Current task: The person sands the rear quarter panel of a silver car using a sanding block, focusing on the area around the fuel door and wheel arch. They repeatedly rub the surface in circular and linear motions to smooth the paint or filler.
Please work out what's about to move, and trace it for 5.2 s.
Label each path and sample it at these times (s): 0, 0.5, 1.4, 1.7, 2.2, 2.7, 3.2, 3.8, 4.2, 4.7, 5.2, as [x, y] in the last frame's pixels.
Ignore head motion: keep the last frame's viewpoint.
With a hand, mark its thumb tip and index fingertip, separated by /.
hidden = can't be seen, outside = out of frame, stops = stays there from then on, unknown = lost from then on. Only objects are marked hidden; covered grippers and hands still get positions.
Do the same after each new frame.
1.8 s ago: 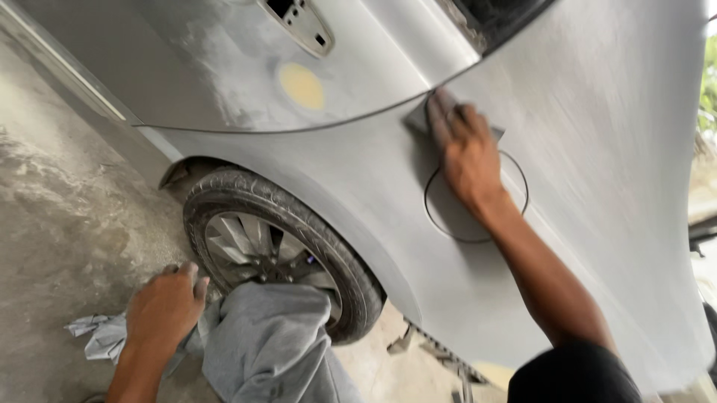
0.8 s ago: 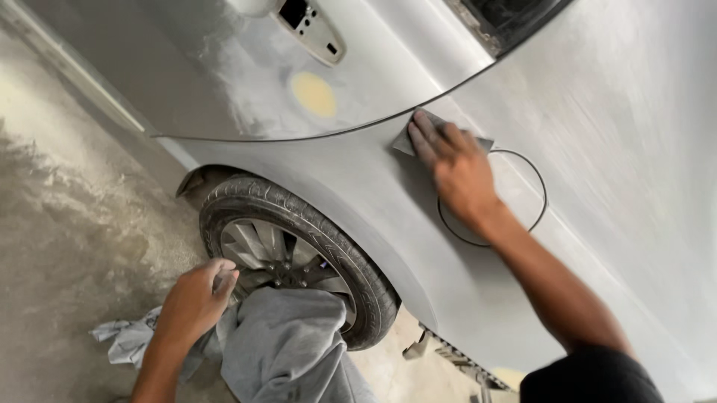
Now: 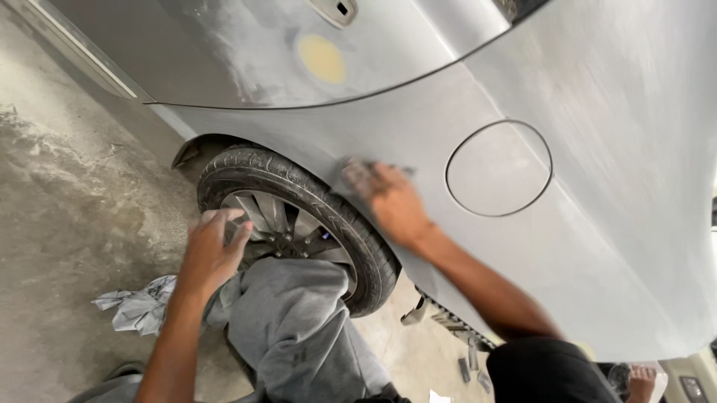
gray sandpaper sheet: [367, 176] [266, 238] [426, 131] [353, 173] [289, 190] [306, 166] [315, 152] [307, 158] [307, 176] [320, 162] [351, 169]
left hand: [255, 225]/[242, 213] [253, 217]/[270, 211] [250, 210]/[253, 199] [271, 221]/[266, 210] [281, 166]/[269, 158] [311, 141]/[301, 147] [318, 132]/[317, 153] [315, 139]/[289, 133] [303, 150]/[303, 143] [335, 171]/[308, 131] [330, 164]/[316, 127]
right hand: [375, 187]/[351, 160] [262, 267]/[268, 220] [419, 123]/[435, 116] [347, 174]/[359, 170] [318, 229]/[323, 202] [195, 268]/[192, 259] [175, 298]/[161, 286] [182, 304]/[164, 293] [172, 304]/[153, 292] [185, 307]/[168, 293] [191, 311]/[174, 299]

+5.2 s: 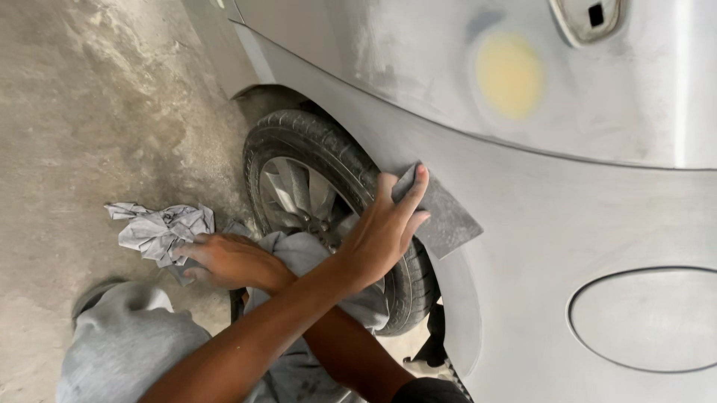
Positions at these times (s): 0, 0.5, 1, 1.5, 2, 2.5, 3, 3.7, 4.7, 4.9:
gray sandpaper sheet: [439, 213] [436, 190] [404, 166] [421, 199] [452, 207] [460, 219] [454, 206] [458, 252] [446, 199] [448, 234]
left hand: [413, 190]/[421, 144] [395, 192]/[410, 147] [390, 165]/[405, 124] [402, 186]/[418, 146] [391, 181]/[414, 149] [413, 181]/[430, 150] [421, 204]/[440, 174] [426, 214]/[461, 198] [435, 232]/[465, 206] [432, 215]/[458, 182]
right hand: [188, 278]/[175, 256] [179, 285]/[168, 262] [187, 282]/[174, 258] [193, 282]/[177, 256] [200, 278]/[186, 256] [198, 281]/[182, 257] [191, 286]/[176, 259] [219, 240]/[210, 219] [270, 177]/[264, 174] [271, 176]/[264, 175]

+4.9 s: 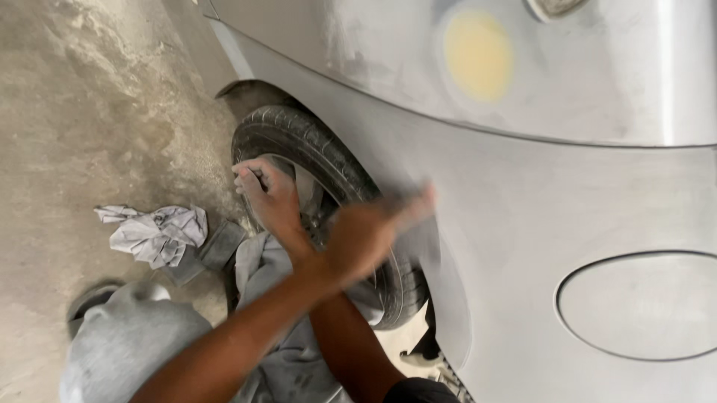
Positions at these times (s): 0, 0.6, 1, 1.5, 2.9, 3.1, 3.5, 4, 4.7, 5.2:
gray sandpaper sheet: [412, 224] [439, 270] [417, 231] [448, 268] [395, 182] [397, 193] [397, 200] [292, 170] [279, 51] [290, 56]
left hand: [398, 206]/[418, 172] [410, 214]/[432, 192] [399, 212]/[419, 186] [404, 233]/[428, 198] [377, 175]/[390, 143] [389, 181]/[408, 159] [376, 192]/[387, 147] [294, 165]/[305, 140] [240, 178]/[233, 165] [271, 166]/[265, 168]
right hand: [243, 173]/[238, 172] [227, 183]/[227, 177] [234, 188]/[230, 180] [218, 195]/[213, 186] [214, 199]/[211, 188] [215, 200]/[212, 190] [244, 221]/[234, 200] [313, 218]/[274, 171] [270, 75]/[258, 47] [287, 78]/[265, 48]

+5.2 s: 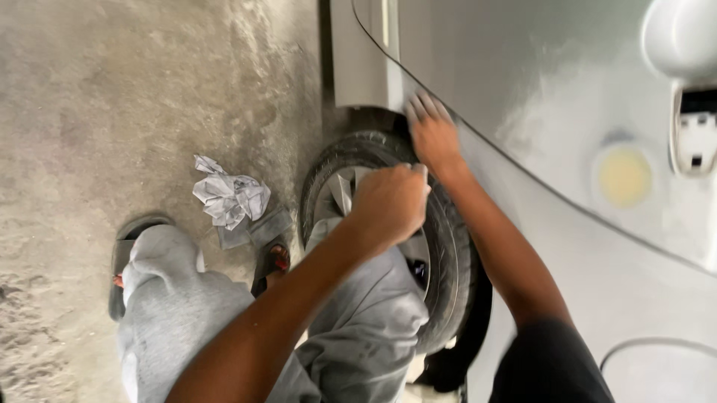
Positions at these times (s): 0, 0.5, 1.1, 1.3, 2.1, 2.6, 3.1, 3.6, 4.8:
gray sandpaper sheet: [426, 110] [410, 95] [450, 135] [426, 111] [399, 92] [404, 102] [402, 108] [395, 101] [393, 93]
left hand: [426, 188]/[415, 187] [428, 183]/[419, 185] [370, 205]/[368, 191] [373, 200]/[365, 195] [368, 214]/[362, 194] [380, 212]/[376, 190] [388, 221]/[384, 198] [382, 224]/[377, 199] [374, 226]/[366, 200]
right hand: [416, 123]/[409, 97] [401, 106]/[395, 84] [442, 148]/[432, 124] [413, 123]/[409, 100] [385, 109]/[385, 81] [385, 107]/[383, 76] [391, 133]/[396, 111] [388, 121]/[392, 98] [390, 115]/[394, 85]

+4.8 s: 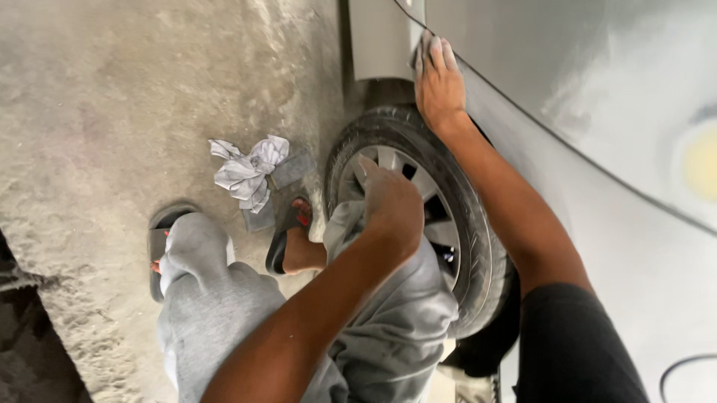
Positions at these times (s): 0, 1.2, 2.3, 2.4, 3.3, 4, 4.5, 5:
gray sandpaper sheet: [423, 54] [451, 100] [515, 222] [498, 174] [500, 218] [487, 198] [516, 301] [501, 201]
left hand: [403, 213]/[393, 183] [452, 113]/[466, 79] [507, 244]/[540, 208] [505, 222]/[522, 178] [503, 259]/[532, 229] [486, 265]/[516, 239] [489, 288]/[538, 313] [487, 239]/[530, 237]
right hand: [420, 81]/[425, 44] [337, 185]/[345, 156] [305, 218]/[290, 177] [305, 215]/[291, 175] [289, 226]/[285, 207] [294, 223]/[285, 181] [295, 226]/[279, 192] [291, 231]/[274, 191]

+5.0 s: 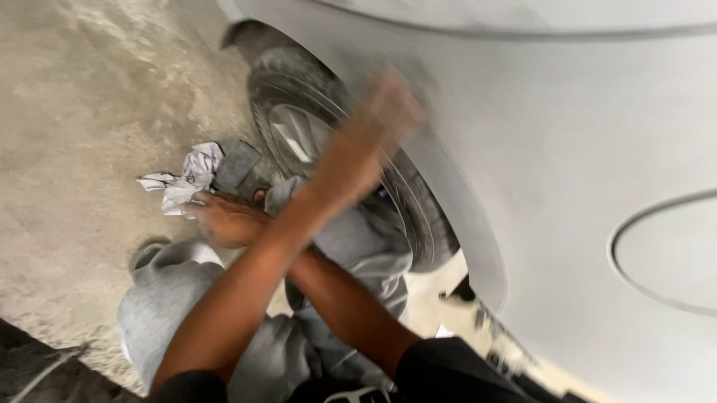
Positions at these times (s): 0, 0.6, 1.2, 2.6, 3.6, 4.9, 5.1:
gray sandpaper sheet: [381, 95] [441, 180] [372, 102] [350, 79] [272, 2] [315, 10] outside
left hand: [399, 147]/[426, 124] [422, 199]/[451, 202] [398, 103]/[375, 88] [382, 101]/[380, 103] [293, 2]/outside outside outside
right hand: [194, 232]/[157, 202] [194, 225]/[167, 196] [189, 233]/[162, 202] [176, 230]/[152, 192] [198, 225]/[192, 203] [194, 232]/[178, 218] [225, 198]/[219, 185]

